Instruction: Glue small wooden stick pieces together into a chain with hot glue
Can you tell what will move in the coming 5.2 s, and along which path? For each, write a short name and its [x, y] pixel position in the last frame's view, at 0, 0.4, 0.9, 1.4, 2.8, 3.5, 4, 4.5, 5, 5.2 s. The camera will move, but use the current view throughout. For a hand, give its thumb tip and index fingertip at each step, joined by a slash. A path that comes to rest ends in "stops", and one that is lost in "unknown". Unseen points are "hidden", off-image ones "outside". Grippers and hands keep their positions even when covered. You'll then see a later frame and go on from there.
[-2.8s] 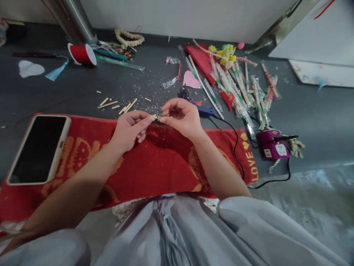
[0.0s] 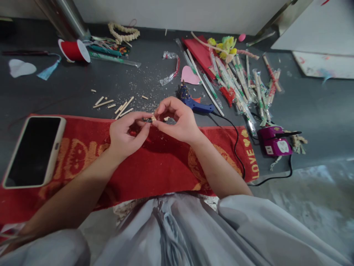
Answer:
small bundle of glued wooden sticks: [153, 118] [152, 117] [152, 116] [152, 123] [157, 114] [165, 106] [164, 107] [165, 106] [162, 108] [159, 111]
left hand: [149, 126]/[150, 117] [149, 118]/[146, 113] [155, 122]/[145, 115] [139, 107]/[124, 103] [142, 110]/[141, 114] [136, 109]/[131, 114] [136, 110]/[132, 115] [135, 109]/[135, 112] [138, 110]/[137, 104] [148, 117]/[144, 101]
right hand: [148, 124]/[159, 116] [151, 123]/[158, 117] [152, 125]/[155, 122] [153, 124]/[156, 120] [155, 116]/[164, 108] [165, 108]/[174, 101] [164, 109]/[172, 101] [165, 108]/[171, 101] [162, 110]/[169, 102] [157, 114]/[162, 106]

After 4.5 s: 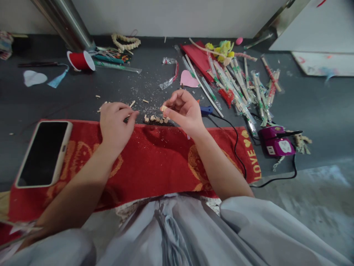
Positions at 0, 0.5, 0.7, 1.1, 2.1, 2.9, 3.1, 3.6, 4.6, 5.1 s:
blue hot glue gun: [204, 110] [204, 110] [204, 110] [204, 110] [204, 110] [204, 110] [204, 110] [204, 110] [188, 103] [186, 77]
small bundle of glued wooden sticks: [164, 109] [162, 110] [158, 114] [153, 119] [152, 121] [153, 121] [153, 122] [152, 122] [148, 116] [139, 109]
left hand: [137, 112]/[136, 116] [139, 114]/[138, 108] [149, 119]/[145, 104] [151, 124]/[154, 115] [152, 124]/[151, 121] [153, 122]/[152, 122] [153, 123]/[151, 124] [153, 124]/[151, 123] [150, 118]/[147, 118] [137, 111]/[139, 111]
right hand: [163, 111]/[170, 104] [160, 113]/[168, 105] [156, 117]/[162, 109] [151, 122]/[154, 114] [150, 124]/[150, 122] [152, 123]/[150, 121] [150, 127]/[149, 121] [152, 126]/[149, 121] [195, 110]/[193, 99] [186, 96]/[183, 95]

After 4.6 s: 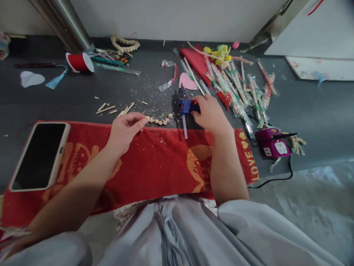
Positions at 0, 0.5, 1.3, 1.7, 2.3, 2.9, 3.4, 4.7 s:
blue hot glue gun: [187, 106] [185, 80] [166, 107] [168, 106] [169, 106] [169, 106] [170, 105] [184, 113]
small bundle of glued wooden sticks: [148, 118] [139, 111] [133, 108] stops
left hand: [149, 120]/[146, 120] [136, 113]/[139, 113] [132, 112]/[133, 113] [133, 112]/[133, 114] [134, 110]/[134, 114] [135, 113]/[136, 114] [135, 111]/[135, 115] [133, 111]/[136, 112]
right hand: [194, 112]/[192, 102] [185, 98]/[182, 98] [166, 117]/[171, 129] [167, 117]/[173, 130] [168, 117]/[174, 130] [169, 118]/[173, 128] [170, 117]/[175, 128] [195, 116]/[188, 103]

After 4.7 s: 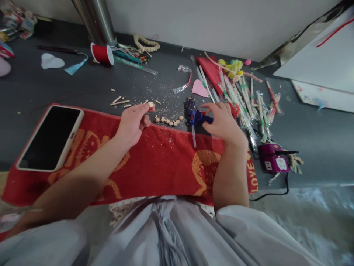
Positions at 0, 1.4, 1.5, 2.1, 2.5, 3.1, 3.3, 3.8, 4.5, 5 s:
blue hot glue gun: [196, 116] [212, 120] stops
small bundle of glued wooden sticks: [151, 105] [159, 113] [161, 116] [165, 121] [164, 121] [160, 115] [159, 115] [159, 114] [162, 115] [164, 116]
left hand: [148, 106]/[152, 108] [160, 113]/[159, 116] [162, 116]/[162, 117] [164, 121]/[165, 121] [164, 121]/[163, 121] [162, 115]/[161, 117] [162, 112]/[160, 116] [161, 114]/[161, 114] [163, 115]/[163, 115] [166, 116]/[164, 116]
right hand: [205, 121]/[200, 108] [168, 121]/[176, 115] [170, 121]/[179, 116] [171, 117]/[177, 111] [170, 117]/[178, 108] [173, 115]/[171, 117] [173, 115]/[171, 118] [173, 115]/[173, 118] [173, 114]/[172, 117] [166, 119]/[166, 120]

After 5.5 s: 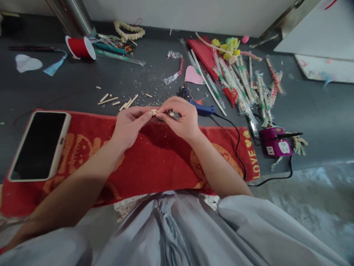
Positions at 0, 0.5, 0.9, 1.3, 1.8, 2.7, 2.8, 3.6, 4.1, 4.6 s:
left hand: [156, 112]/[155, 111] [156, 113]/[154, 112] [156, 113]/[154, 112] [158, 116]/[154, 118] [159, 119]/[155, 120] [159, 115]/[155, 116] [158, 115]/[155, 116] [161, 118]/[158, 119] stops

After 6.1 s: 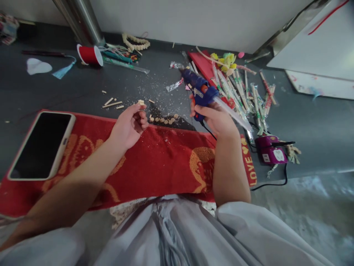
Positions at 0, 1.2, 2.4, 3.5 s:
blue hot glue gun: [201, 90] [179, 110] [182, 109] [190, 107]
right hand: [191, 105]/[191, 101] [173, 118]/[176, 124] [174, 119]/[179, 126] [180, 115]/[184, 121]

